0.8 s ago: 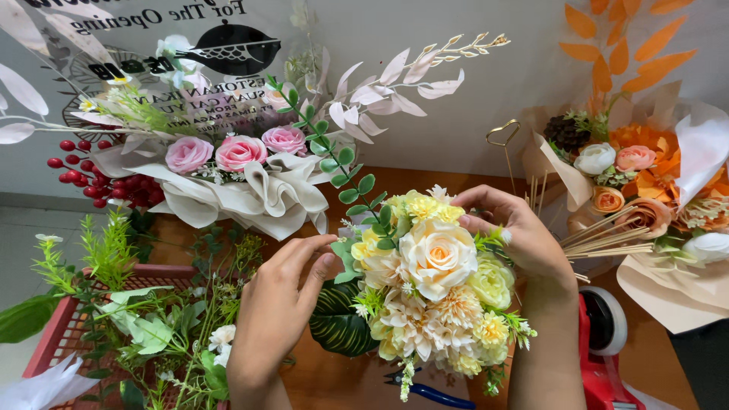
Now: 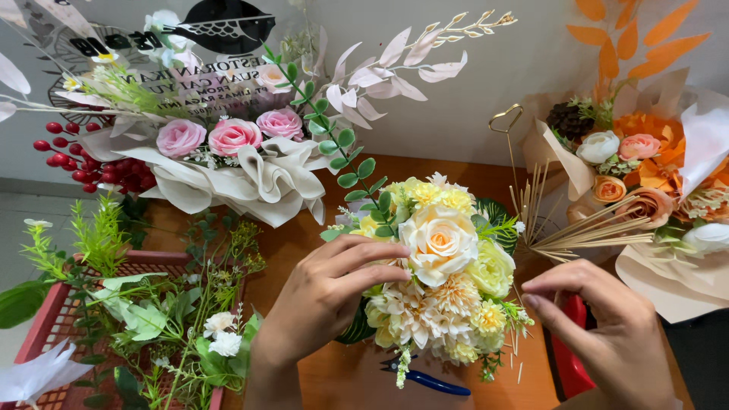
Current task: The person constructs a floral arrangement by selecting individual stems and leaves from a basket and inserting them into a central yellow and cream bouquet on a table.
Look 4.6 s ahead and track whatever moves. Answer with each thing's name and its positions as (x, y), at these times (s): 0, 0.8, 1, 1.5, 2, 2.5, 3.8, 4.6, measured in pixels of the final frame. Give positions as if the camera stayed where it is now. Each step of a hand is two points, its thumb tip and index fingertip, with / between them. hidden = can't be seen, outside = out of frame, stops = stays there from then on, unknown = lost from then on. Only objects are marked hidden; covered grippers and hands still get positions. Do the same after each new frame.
left hand: (358, 270)/(405, 274) (367, 283)/(363, 275) (373, 281)/(375, 277) (395, 286)/(397, 277) (399, 284)/(398, 279) (395, 283)/(402, 276) (402, 287)/(413, 275) (387, 262)/(395, 258)
right hand: (531, 298)/(526, 291) (479, 288)/(476, 287) (516, 265)/(506, 273) (449, 297)/(447, 286) (412, 285)/(414, 273) (414, 278)/(414, 275) (415, 275)/(420, 277) (486, 277)/(484, 265)

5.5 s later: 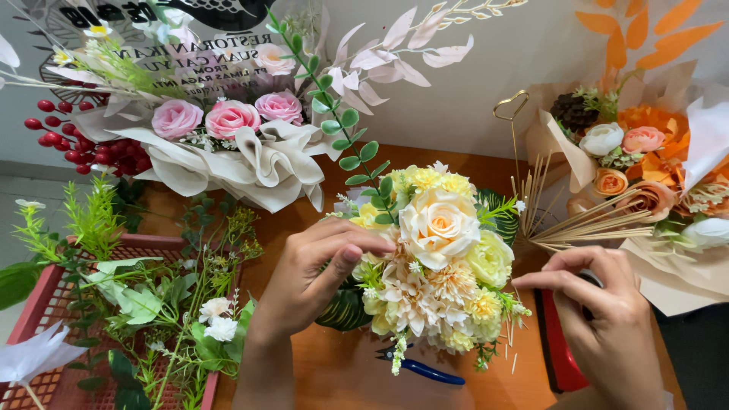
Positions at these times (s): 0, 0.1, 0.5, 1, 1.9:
left hand: (355, 252)/(389, 251) (331, 251)/(370, 249) (235, 302)/(298, 279) (310, 243)/(311, 236) (324, 239)/(338, 233)
right hand: (551, 279)/(515, 279) (549, 294)/(510, 286) (507, 315)/(464, 320) (635, 273)/(611, 269) (577, 272)/(555, 257)

